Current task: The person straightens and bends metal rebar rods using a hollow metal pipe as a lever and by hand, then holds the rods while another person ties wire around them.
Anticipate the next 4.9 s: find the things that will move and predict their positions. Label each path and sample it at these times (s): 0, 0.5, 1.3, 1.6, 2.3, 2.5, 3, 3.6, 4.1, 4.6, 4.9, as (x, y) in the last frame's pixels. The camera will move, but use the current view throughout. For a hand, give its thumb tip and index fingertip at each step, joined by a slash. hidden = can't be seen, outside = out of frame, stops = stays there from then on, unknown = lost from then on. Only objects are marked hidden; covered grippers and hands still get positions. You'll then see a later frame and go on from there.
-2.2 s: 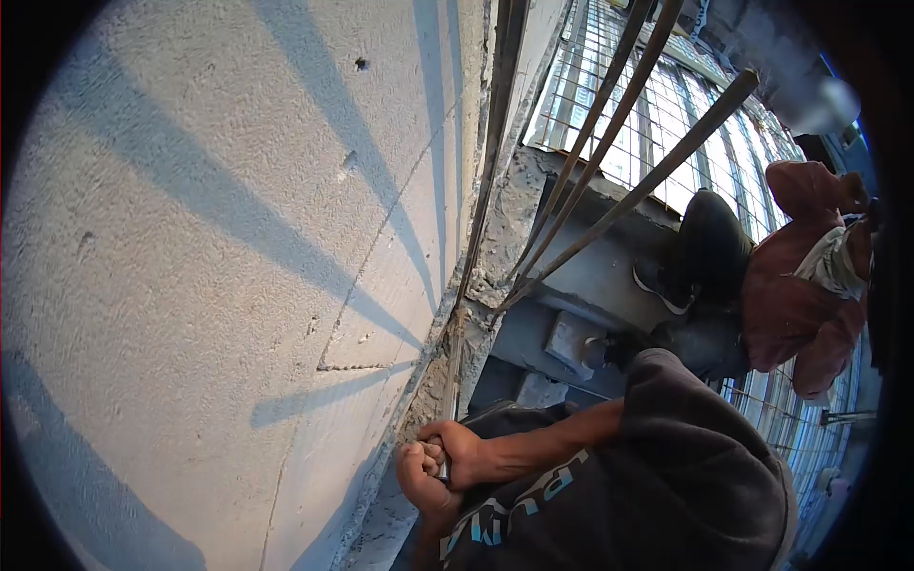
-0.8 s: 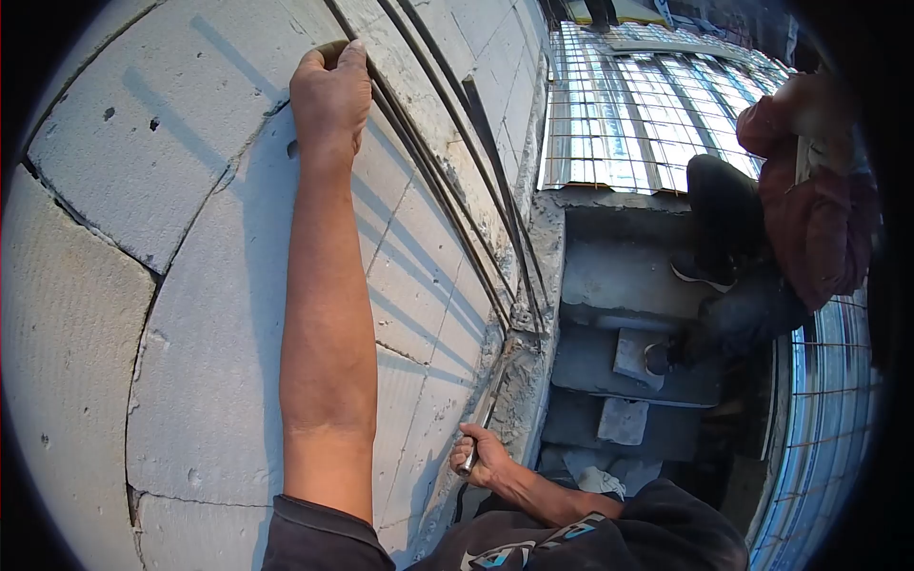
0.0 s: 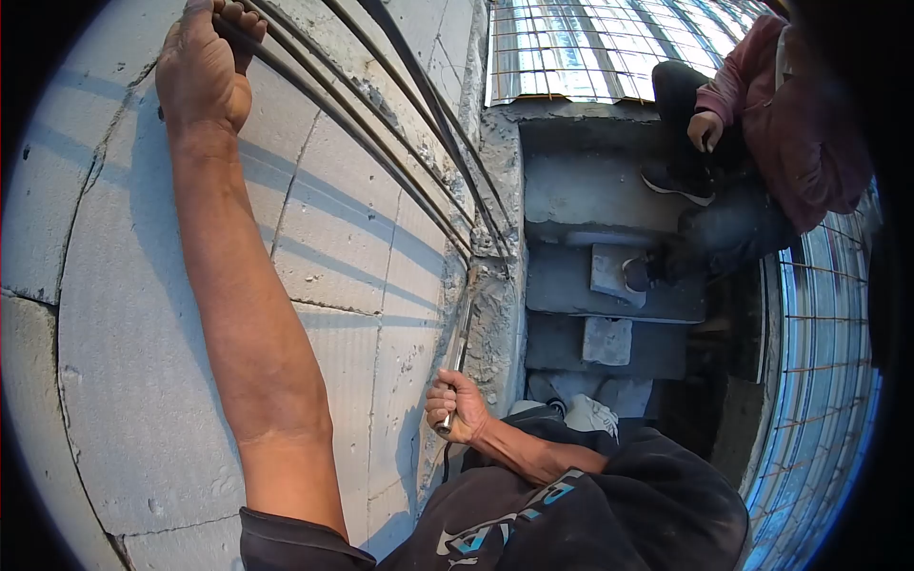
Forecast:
shiny metal pipe bending tool: (457, 357) (455, 356) (458, 337) (458, 341) (491, 326) (497, 326) (483, 330) (475, 321) (480, 322) stops
short rebar rod: (368, 143) (336, 181) (344, 168) (328, 181) (314, 175) stops
long rusty rebar rod: (364, 114) (364, 114) (364, 114) (364, 114) (385, 139) (374, 137) (377, 143) (362, 97) (349, 99) (295, 102) (332, 93)
left hand: outside/(221, 3) (154, 83)/(160, 128) (217, 11)/(228, 21) (199, 26)/(221, 42) (173, 4)/outside outside outside outside outside (140, 54)/(189, 17) outside
right hand: (442, 370)/(451, 388) (437, 366)/(455, 386) (431, 361)/(445, 377) (430, 371)/(442, 384) (478, 375)/(489, 385) (489, 376)/(499, 384) (465, 376)/(479, 390) (457, 363)/(472, 374) (468, 350)/(479, 369) stops

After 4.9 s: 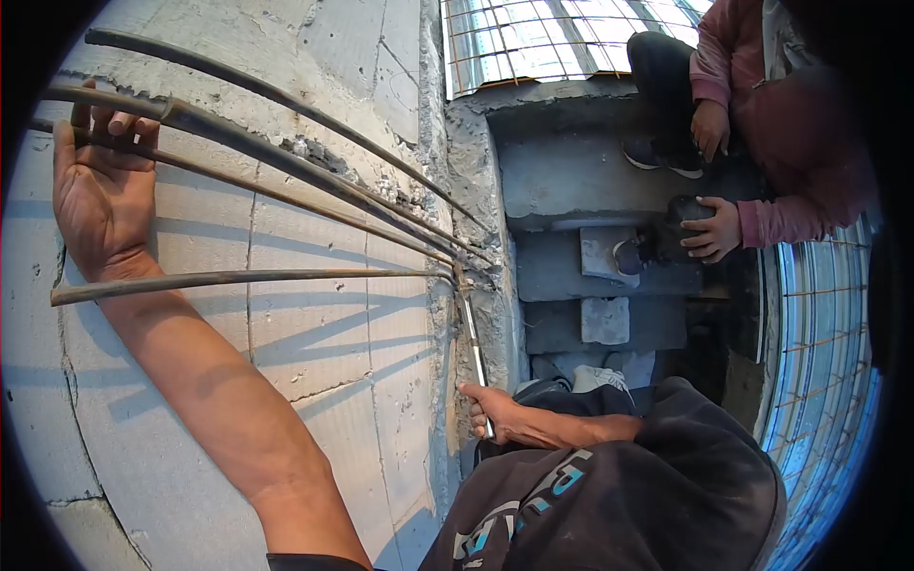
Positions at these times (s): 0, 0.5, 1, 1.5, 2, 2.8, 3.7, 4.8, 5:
shiny metal pipe bending tool: (476, 350) (476, 350) (470, 347) (462, 345) (453, 344) (454, 356) (464, 351) (504, 338) (506, 340)
short rebar rod: (264, 276) (264, 276) (264, 276) (264, 276) (264, 276) (264, 276) (264, 276) (303, 226) (343, 228)
long rusty rebar rod: (257, 187) (300, 181) (323, 219) (332, 221) (342, 224) (238, 208) (224, 175) (297, 198) (297, 198)
left hand: (69, 127)/(99, 87) (74, 107)/(87, 108) unknown

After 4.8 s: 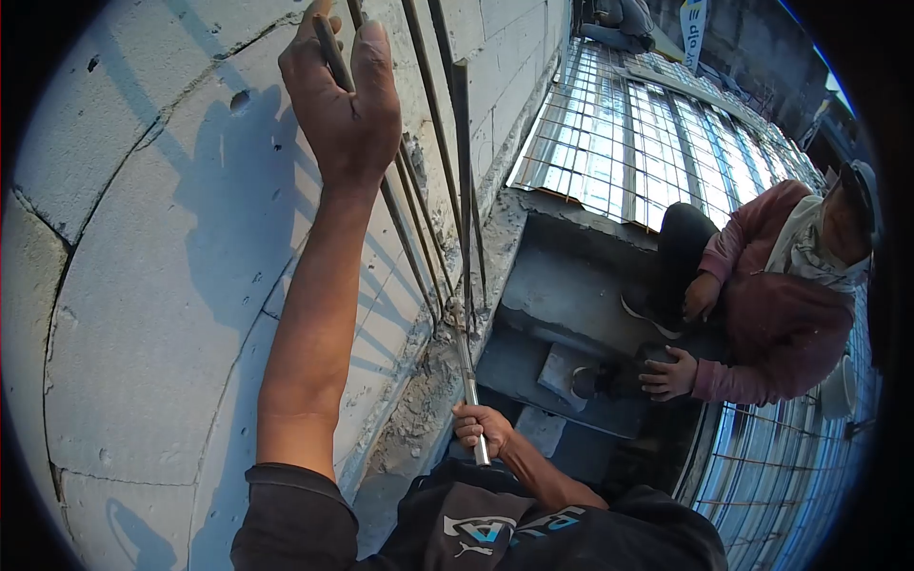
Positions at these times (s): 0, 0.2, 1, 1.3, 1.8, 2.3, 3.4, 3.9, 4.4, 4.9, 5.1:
shiny metal pipe bending tool: (470, 385) (470, 388) (514, 415) (551, 422) (554, 381) (522, 359) (488, 191) (544, 327) (547, 431) (537, 410) (504, 394)
short rebar rod: (388, 200) (422, 222) (380, 203) (410, 239) stops
left hand: (383, 37)/(329, 3) (435, 21)/outside (450, 120)/(345, 58) (456, 96)/(360, 49) (462, 95)/(385, 52) (427, 78)/(408, 42) (437, 84)/(432, 78) (405, 76)/(398, 53) (397, 76)/(399, 56) (400, 63)/(401, 61) (411, 60)/(396, 62)
right hand: (457, 409)/(463, 411) (459, 412)/(462, 412) (539, 464)/(544, 460) (563, 457)/(566, 455) (558, 421)/(559, 420) (524, 404)/(526, 403) (477, 241)/(470, 221) (539, 366)/(540, 367) (549, 469)/(555, 474) (531, 441)/(538, 446) (495, 423)/(500, 430)

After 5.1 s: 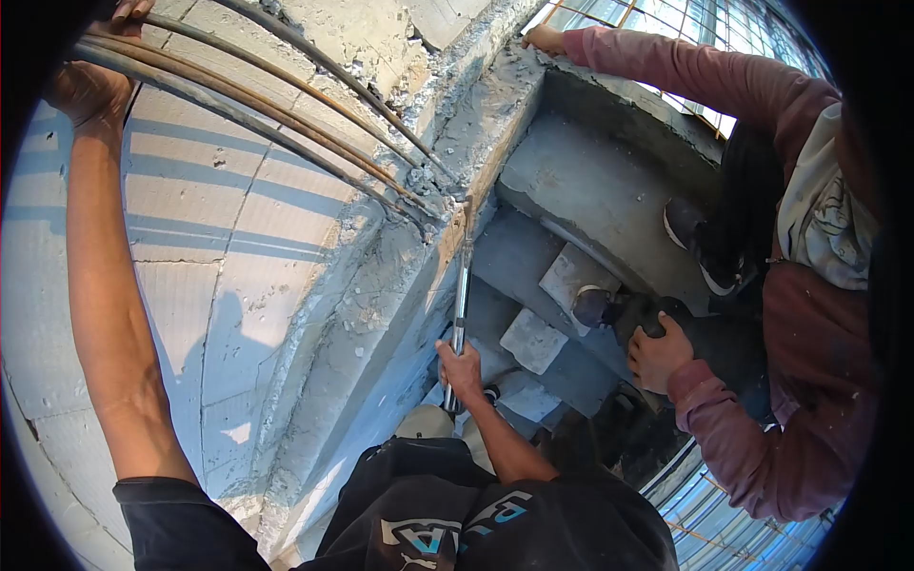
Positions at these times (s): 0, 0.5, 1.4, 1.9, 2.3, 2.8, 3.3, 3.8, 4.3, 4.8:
shiny metal pipe bending tool: (460, 307) (412, 278) (457, 293) (542, 405) (528, 419) (509, 372) (491, 386) (509, 420) (533, 437) (534, 437)
right hand: (439, 343)/(445, 351) (373, 305)/(391, 305) (436, 339)/(451, 339) (526, 451)/(543, 449) (529, 469)/(531, 466) (487, 424)/(504, 434) (477, 435)/(492, 438) (495, 464)/(508, 467) (516, 480)/(533, 475) (525, 470)/(539, 466)

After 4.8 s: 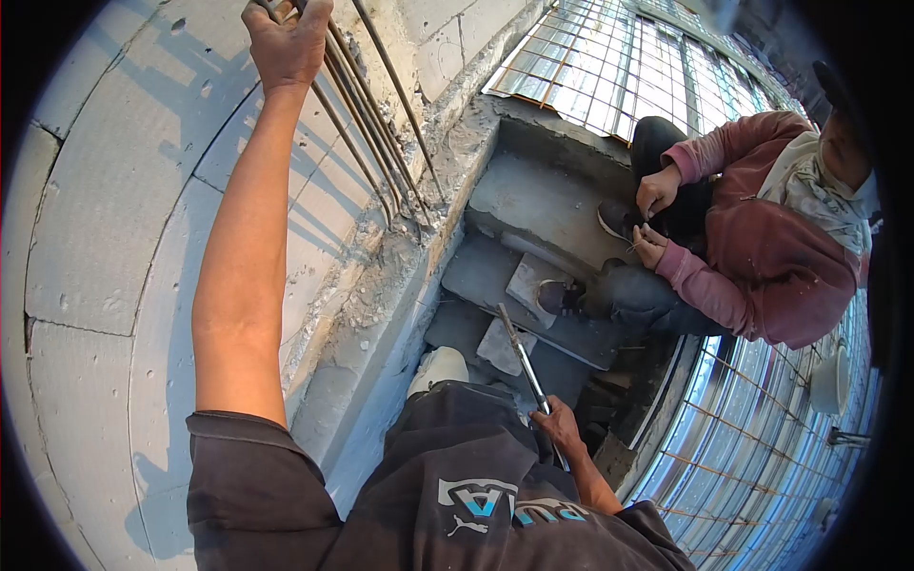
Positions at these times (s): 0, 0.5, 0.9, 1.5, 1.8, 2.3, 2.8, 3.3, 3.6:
shiny metal pipe bending tool: (533, 383) (516, 354) (531, 297) (497, 194) (494, 161) (502, 169) (514, 150) (490, 136) (477, 137)
left hand: outside outside outside (310, 8)/outside (329, 0)/outside outside outside outside outside/(294, 54)
right hand: (532, 414)/(543, 411) (511, 382)/(521, 382) (523, 329)/(533, 336) (507, 220)/(515, 220) (507, 182)/(517, 191) (530, 180)/(530, 181) (531, 148)/(521, 151) (501, 125)/(496, 131) (484, 127)/(483, 132)

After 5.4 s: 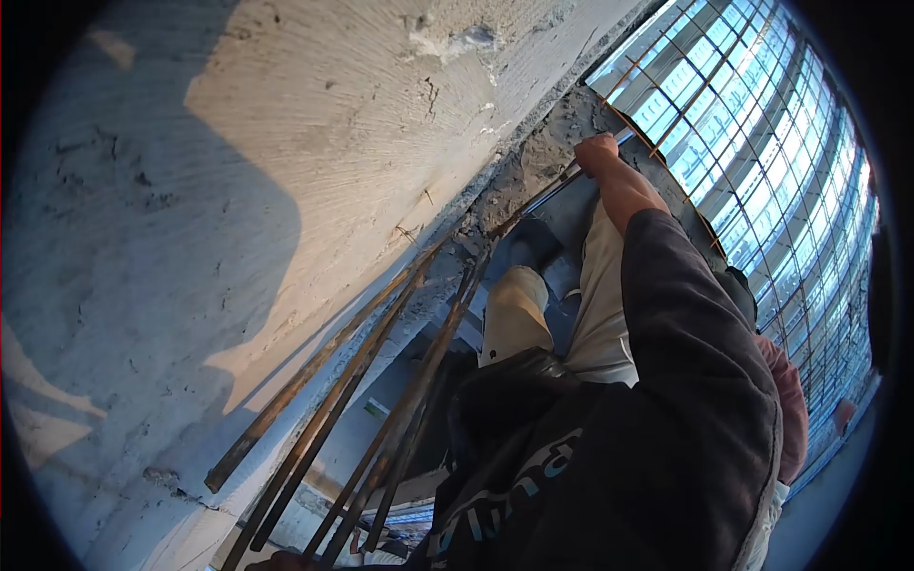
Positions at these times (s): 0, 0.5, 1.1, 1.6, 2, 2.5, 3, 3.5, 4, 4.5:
dark thick rebar rod: (414, 421) (391, 459) (416, 419) (396, 413) (382, 407) (393, 438) (446, 427) (611, 331) (507, 374) (446, 428)
left hand: outside outside outside outside/(313, 565) (280, 540)/(306, 537) outside outside unknown
right hand: (589, 165)/(587, 157) (601, 171)/(594, 162) (595, 174)/(591, 160) (592, 169)/(587, 161) (590, 187)/(586, 175) (587, 170)/(583, 161) (587, 169)/(582, 163) (586, 175)/(579, 173) (593, 171)/(586, 170) (594, 162)/(592, 166)

